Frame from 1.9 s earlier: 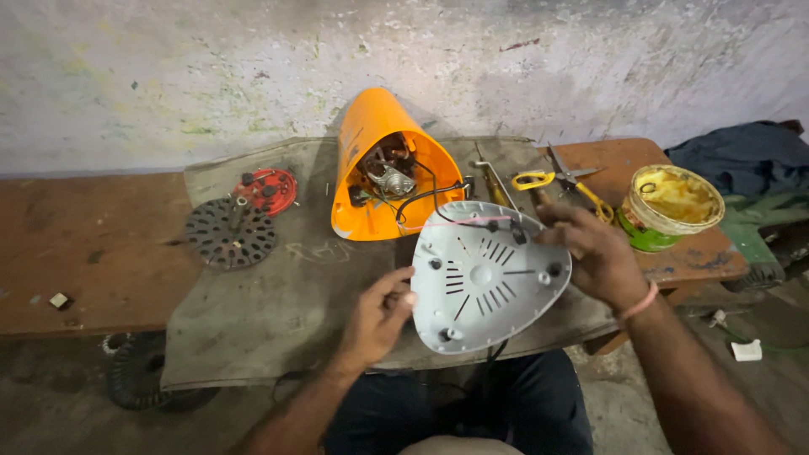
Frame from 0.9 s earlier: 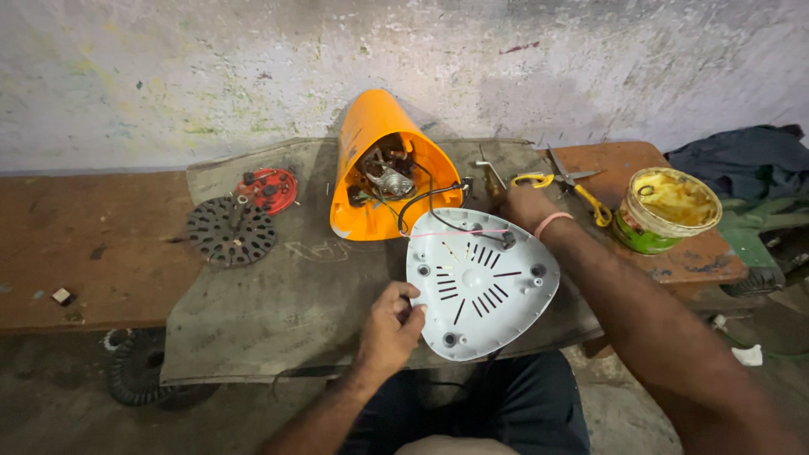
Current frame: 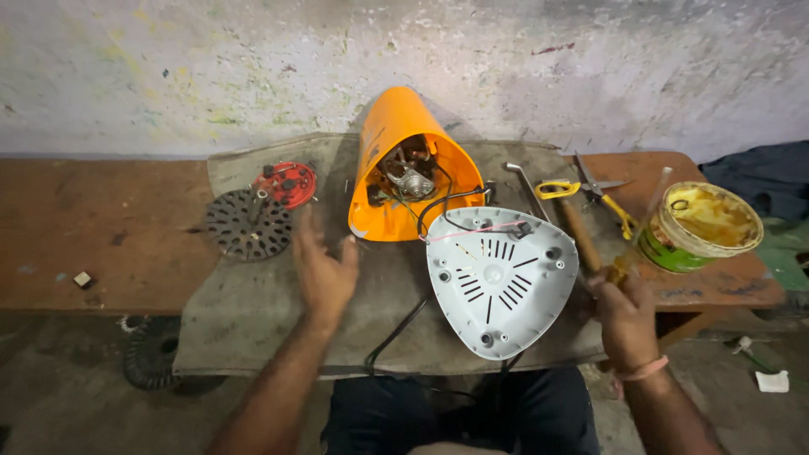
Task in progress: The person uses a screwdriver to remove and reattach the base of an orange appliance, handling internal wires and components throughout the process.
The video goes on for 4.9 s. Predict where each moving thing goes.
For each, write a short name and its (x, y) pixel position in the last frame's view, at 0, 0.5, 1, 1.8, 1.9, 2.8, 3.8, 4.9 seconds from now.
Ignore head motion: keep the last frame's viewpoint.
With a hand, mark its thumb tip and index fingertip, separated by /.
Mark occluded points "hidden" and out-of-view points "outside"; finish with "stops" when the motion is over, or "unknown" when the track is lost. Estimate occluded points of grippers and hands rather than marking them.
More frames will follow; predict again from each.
orange appliance housing: (410, 167) (412, 166) (423, 167) (420, 172) (421, 172) (420, 175) (421, 173) (426, 161)
white vented base cover: (496, 277) (517, 260) (560, 212) stops
yellow-handled screwdriver: (631, 246) (622, 206) (597, 126) (484, 271) (475, 257) (461, 214) (476, 218) (500, 195)
left hand: (350, 240)/(308, 209) (368, 222)/(351, 198) (416, 238)/(385, 203) (341, 139)/(324, 134) (356, 127)/(361, 123) (355, 137)/(366, 138) (355, 134)/(367, 135) (352, 125)/(372, 129)
right hand: (591, 282)/(585, 281) (584, 234)/(593, 221) (598, 157)/(609, 151) (495, 301)/(496, 280) (491, 298)/(489, 277) (485, 270)/(487, 254) (497, 272)/(482, 232) (528, 238)/(513, 207)

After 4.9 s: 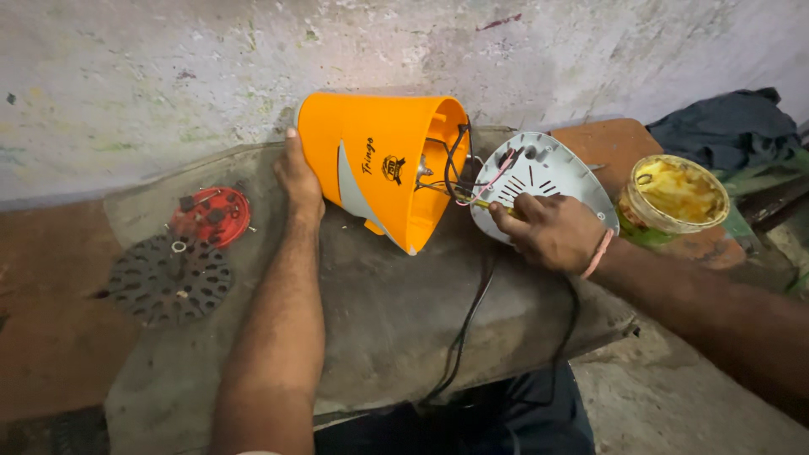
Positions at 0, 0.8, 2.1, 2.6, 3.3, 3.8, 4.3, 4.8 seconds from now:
yellow-handled screwdriver: (487, 205) (485, 206) (498, 163) (498, 170) (497, 168) (494, 167) (485, 168) (485, 172)
left hand: (292, 135)/(316, 135) (289, 134)/(315, 136) (289, 137)/(316, 132) (290, 137)/(317, 135) (289, 137)/(318, 135) (289, 94)/(289, 101) (311, 83)/(314, 115) (312, 90)/(313, 118)
right hand: (514, 237)/(493, 206) (504, 223)/(498, 216) (528, 187)/(515, 160) (528, 192)/(516, 171) (533, 186)/(517, 169) (528, 184)/(531, 171) (514, 191)/(513, 183) (510, 186)/(522, 184)

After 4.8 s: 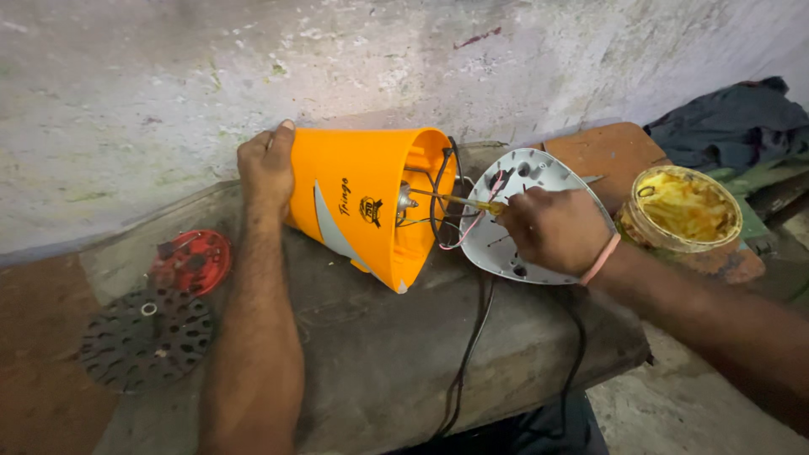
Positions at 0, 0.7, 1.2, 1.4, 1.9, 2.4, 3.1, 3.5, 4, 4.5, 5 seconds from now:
orange appliance housing: (370, 200) (371, 198) (373, 196) (367, 200) (373, 198) (374, 196) (370, 195) (367, 193) (362, 210) (378, 205) (361, 218)
yellow-handled screwdriver: (478, 203) (477, 206) (481, 198) (471, 204) (477, 206) (480, 197) (478, 204) (591, 260) (543, 312) (548, 319) (571, 347)
left hand: (286, 126)/(290, 154) (284, 124)/(290, 153) (284, 123)/(289, 154) (283, 125)/(288, 151) (286, 126)/(289, 154) (286, 124)/(289, 154) (284, 123)/(291, 151) (278, 123)/(294, 144) (275, 126)/(291, 140) (398, 242)/(345, 167) (328, 266)/(302, 210)
right hand: (506, 218)/(519, 214) (493, 210)/(511, 227) (506, 210)/(520, 205) (495, 205)/(508, 221) (496, 202)/(516, 216) (499, 200)/(518, 205) (500, 211)/(519, 210) (570, 257)/(578, 253) (555, 279)/(551, 254) (559, 281)/(553, 258) (564, 289)/(558, 274)

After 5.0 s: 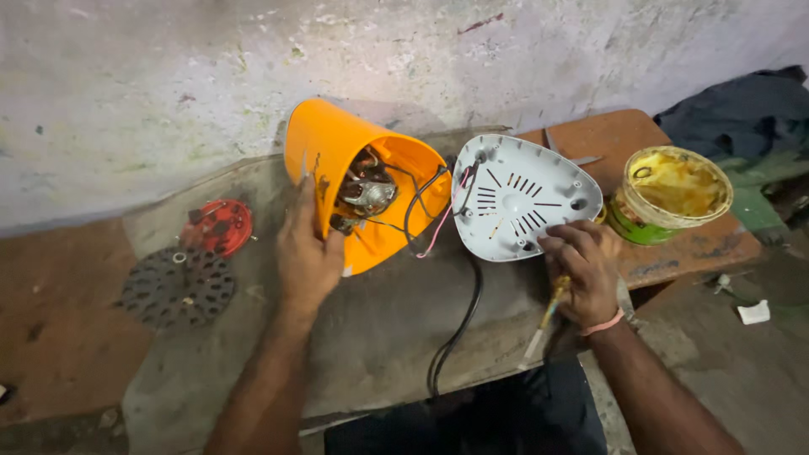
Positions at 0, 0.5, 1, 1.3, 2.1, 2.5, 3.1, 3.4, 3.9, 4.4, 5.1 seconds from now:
orange appliance housing: (360, 185) (358, 181) (356, 184) (359, 185) (357, 189) (358, 187) (359, 187) (359, 187) (361, 186) (355, 204) (369, 187)
yellow-handled screwdriver: (551, 310) (577, 311) (586, 271) (497, 233) (415, 205) (411, 206) (406, 201) stops
left hand: (331, 227)/(308, 174) (338, 229)/(294, 192) (336, 241)/(290, 190) (334, 243)/(295, 189) (329, 247)/(292, 190) (329, 246)/(294, 192) (327, 247)/(295, 191) (329, 247)/(296, 190) (328, 245)/(296, 190) (341, 236)/(291, 177) (396, 143)/(391, 144)
right hand: (549, 257)/(542, 241) (563, 255)/(567, 236) (571, 248)/(584, 229) (517, 278)/(526, 244) (427, 228)/(417, 202) (419, 236)/(418, 212) (420, 231)/(416, 207) (417, 238)/(416, 214) (417, 247)/(418, 212) (415, 241)/(419, 215) (417, 227)/(418, 217)

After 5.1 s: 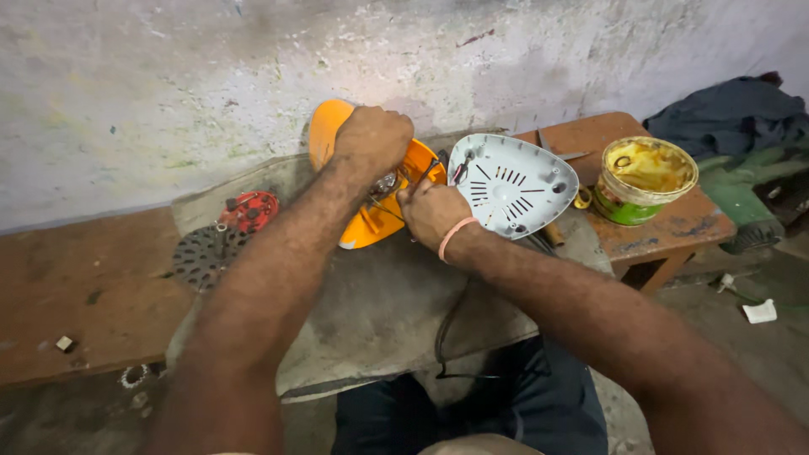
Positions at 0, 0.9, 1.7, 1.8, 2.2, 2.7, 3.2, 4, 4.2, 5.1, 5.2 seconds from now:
orange appliance housing: (373, 174) (368, 180) (357, 173) stops
yellow-handled screwdriver: (404, 185) (417, 179) (374, 249) (369, 249) (360, 235) (354, 218) (354, 217) (350, 218) (354, 218) (359, 209) (358, 209)
left hand: (394, 137)/(390, 139) (392, 144)/(392, 137) (349, 229)/(297, 187) (349, 228)/(302, 188) (348, 227)/(307, 193) (352, 226)/(310, 194) (342, 228)/(306, 194) (338, 225)/(313, 208) (337, 223)/(316, 214) (331, 220)/(315, 214) (331, 220)/(315, 215)
right hand: (413, 207)/(414, 200) (425, 178)/(422, 170) (394, 287)/(387, 267) (386, 285)/(379, 262) (372, 258)/(365, 240) (360, 237)/(355, 228) (369, 234)/(365, 225) (365, 236)/(355, 227) (362, 234)/(360, 219) (373, 227)/(375, 218) (372, 229)/(374, 216)

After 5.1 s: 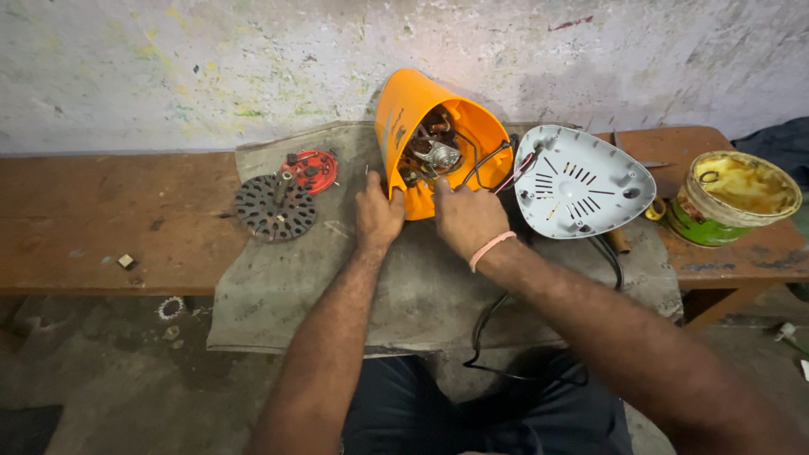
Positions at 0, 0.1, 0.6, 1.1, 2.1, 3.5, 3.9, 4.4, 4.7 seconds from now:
yellow-handled screwdriver: (434, 179) (432, 179) (424, 175) (423, 176) (426, 174) (436, 246) (447, 244) stops
left hand: (396, 187)/(380, 178) (397, 187)/(381, 179) (397, 187)/(383, 182) (399, 189)/(387, 186) (397, 190)/(386, 183) (398, 212)/(384, 205) (436, 209)/(431, 203) (426, 208)/(433, 202) (429, 207)/(433, 199)
right hand: (446, 201)/(448, 191) (444, 202)/(446, 189) (432, 202)/(433, 188) (431, 197)/(434, 191) (431, 190)/(437, 185) (464, 257)/(457, 249) (467, 256)/(465, 247) stops

